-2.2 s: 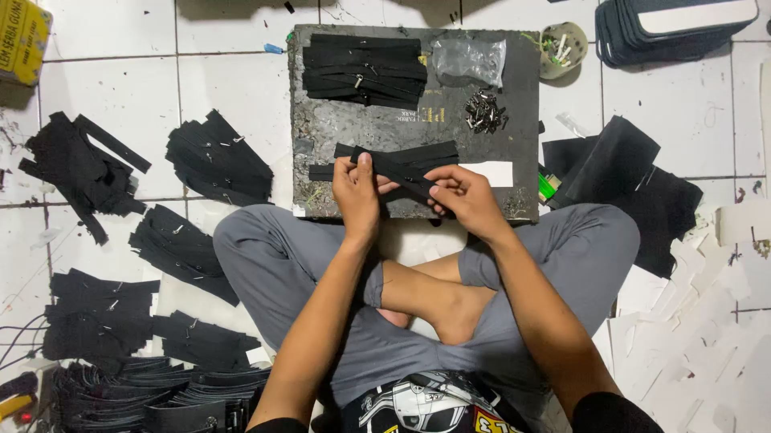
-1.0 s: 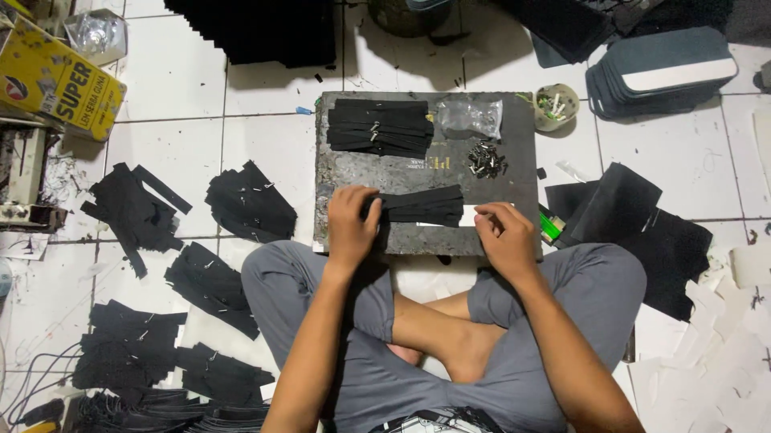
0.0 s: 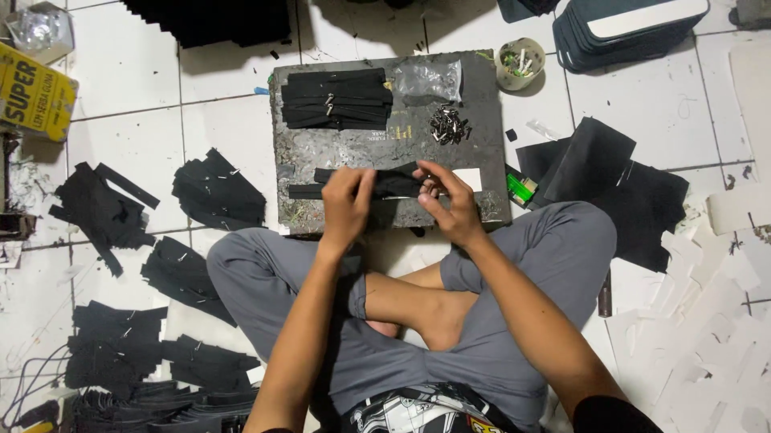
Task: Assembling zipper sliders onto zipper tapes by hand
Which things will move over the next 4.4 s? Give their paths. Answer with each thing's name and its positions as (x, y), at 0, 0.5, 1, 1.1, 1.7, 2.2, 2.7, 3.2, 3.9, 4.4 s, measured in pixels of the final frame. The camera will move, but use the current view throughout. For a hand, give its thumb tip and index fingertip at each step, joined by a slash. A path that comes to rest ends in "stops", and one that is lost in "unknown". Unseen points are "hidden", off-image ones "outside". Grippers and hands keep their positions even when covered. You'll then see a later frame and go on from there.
black zipper tape: (395, 178) (435, 198) (403, 211) (390, 201) (460, 184) (413, 212) (407, 224) (406, 222) (410, 226) (419, 218)
left hand: (372, 172)/(373, 179) (404, 208)/(402, 210) (395, 192)/(395, 193) (366, 179)/(368, 180) (413, 238)/(409, 235) (401, 199)/(408, 193) (402, 198)/(403, 201) (401, 197)/(405, 199) (404, 198)/(407, 202) (409, 196)/(414, 196)
right hand: (418, 196)/(419, 163) (451, 171)/(432, 182) (402, 220)/(407, 231) (406, 223)/(408, 224) (465, 171)/(472, 145) (421, 208)/(422, 173) (413, 203)/(414, 196) (408, 194)/(406, 192) (413, 200)/(411, 197) (417, 195)/(419, 192)

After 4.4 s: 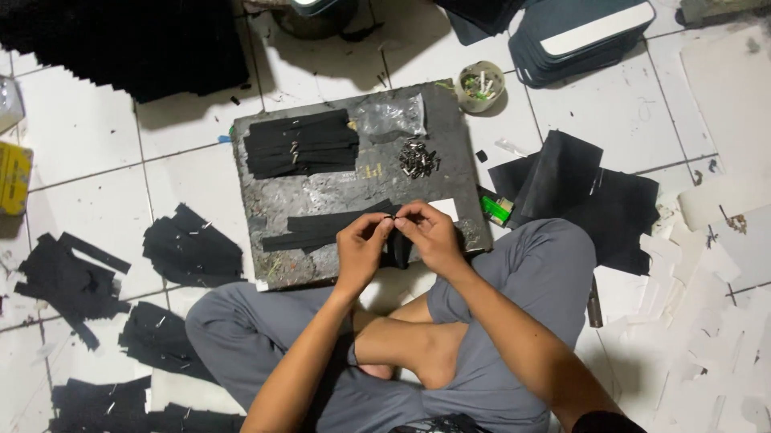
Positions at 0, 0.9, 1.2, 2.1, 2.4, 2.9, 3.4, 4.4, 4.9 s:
small metal zipper slider: hidden hidden (433, 163) (410, 209) (403, 213) (395, 222) (395, 225) (392, 221) hidden
right hand: (394, 220)/(395, 217) (430, 169)/(433, 157) (435, 168)/(435, 161) (417, 209)/(410, 202) (408, 215)/(403, 208) (398, 223)/(399, 215) (398, 226)/(399, 220) (396, 223)/(394, 214) (396, 221)/(390, 217)

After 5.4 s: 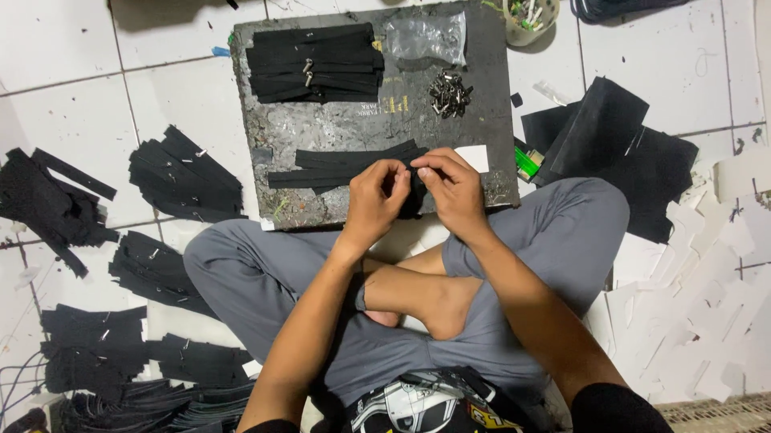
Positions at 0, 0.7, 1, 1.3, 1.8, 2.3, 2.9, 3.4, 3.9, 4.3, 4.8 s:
left hand: (407, 174)/(405, 178) (407, 176)/(404, 182) (405, 173)/(405, 177) (408, 178)/(410, 177) (408, 176)/(413, 174) (408, 178)/(414, 178) (406, 174)/(407, 172) (407, 176)/(412, 175) (408, 178)/(413, 177) (407, 176)/(412, 175) (403, 170)/(405, 159)

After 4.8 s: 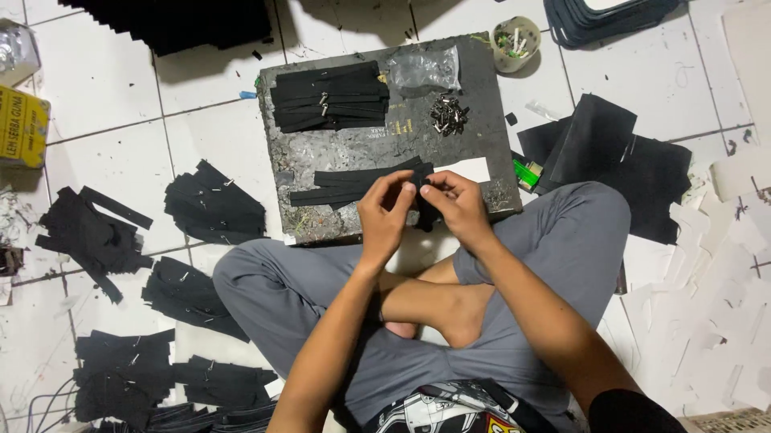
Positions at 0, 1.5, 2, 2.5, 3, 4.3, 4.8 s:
black zipper tape: (424, 202) (406, 192) (403, 189) (384, 176) (366, 161) hidden hidden
small metal zipper slider: hidden (407, 188) (396, 182) (385, 177) (360, 157) hidden hidden
left hand: (412, 187)/(414, 178) (382, 170)/(379, 168) (380, 177)/(386, 183) (347, 162)/(355, 170) (316, 151)/(323, 158) (382, 195)/(377, 183) (384, 197)/(379, 189)
right hand: (424, 190)/(423, 186) (416, 196)/(409, 188) (412, 197)/(410, 194) (423, 191)/(419, 173) (411, 157)/(413, 133) (425, 190)/(420, 184) (435, 181)/(430, 175)

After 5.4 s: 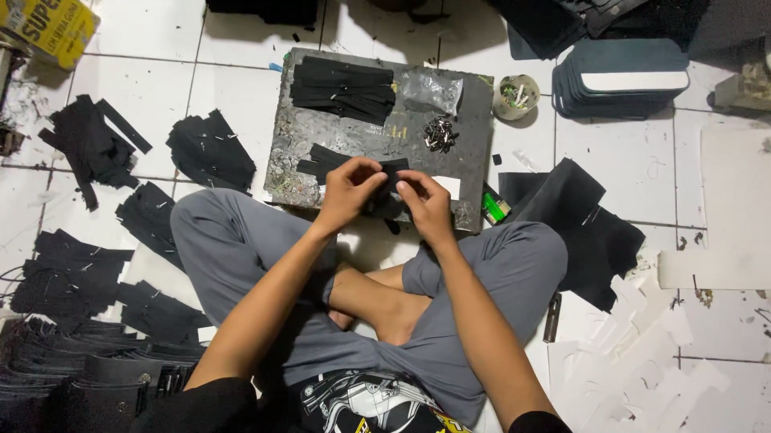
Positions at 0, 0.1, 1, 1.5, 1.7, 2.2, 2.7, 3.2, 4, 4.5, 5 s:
black zipper tape: (390, 196) (390, 200) (392, 211) (384, 204) (388, 204) (389, 204) (386, 207) (382, 202) (388, 200) (385, 205) (381, 211)
small metal zipper slider: hidden hidden hidden hidden hidden hidden hidden hidden (455, 155) (412, 182) (400, 189)
left hand: (387, 178)/(383, 172) (394, 182)/(391, 174) (395, 171)/(395, 173) (387, 172)/(390, 178) (396, 176)/(398, 173) (395, 175)/(396, 177) (393, 183)/(395, 181) (389, 178)/(391, 177) (389, 169)/(392, 169) (393, 188)/(393, 186) (391, 194)/(392, 195)
right hand: (399, 186)/(398, 177) (404, 184)/(405, 180) (403, 186)/(406, 179) (396, 179)/(397, 178) (406, 175)/(406, 172) (404, 177)/(404, 174) (408, 175)/(407, 171) (444, 158)/(446, 149) (456, 160)/(453, 154) (417, 181)/(414, 184) (405, 187)/(401, 194)

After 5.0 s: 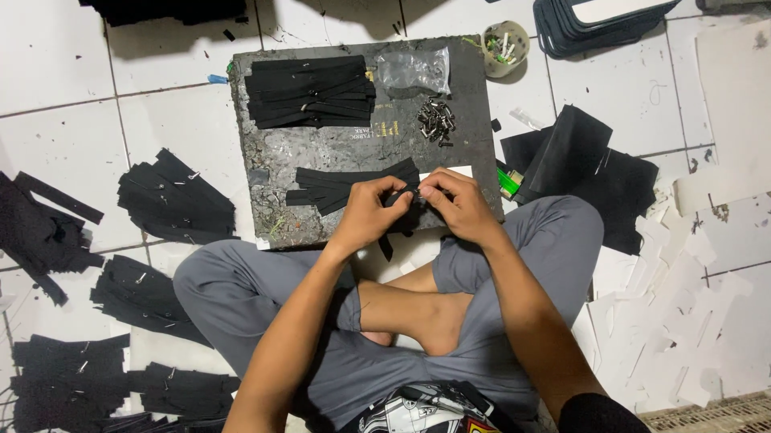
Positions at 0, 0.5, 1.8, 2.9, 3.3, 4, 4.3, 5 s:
black zipper tape: (402, 219) (406, 220) (407, 210) (410, 211) (412, 213) (415, 212) stops
right hand: (423, 188)/(419, 195) (427, 191)/(425, 199) (421, 183)/(416, 178) (424, 185)/(420, 187) (426, 186)/(424, 189) (426, 189)/(425, 191) (424, 191)/(425, 193) (428, 185)/(428, 181)

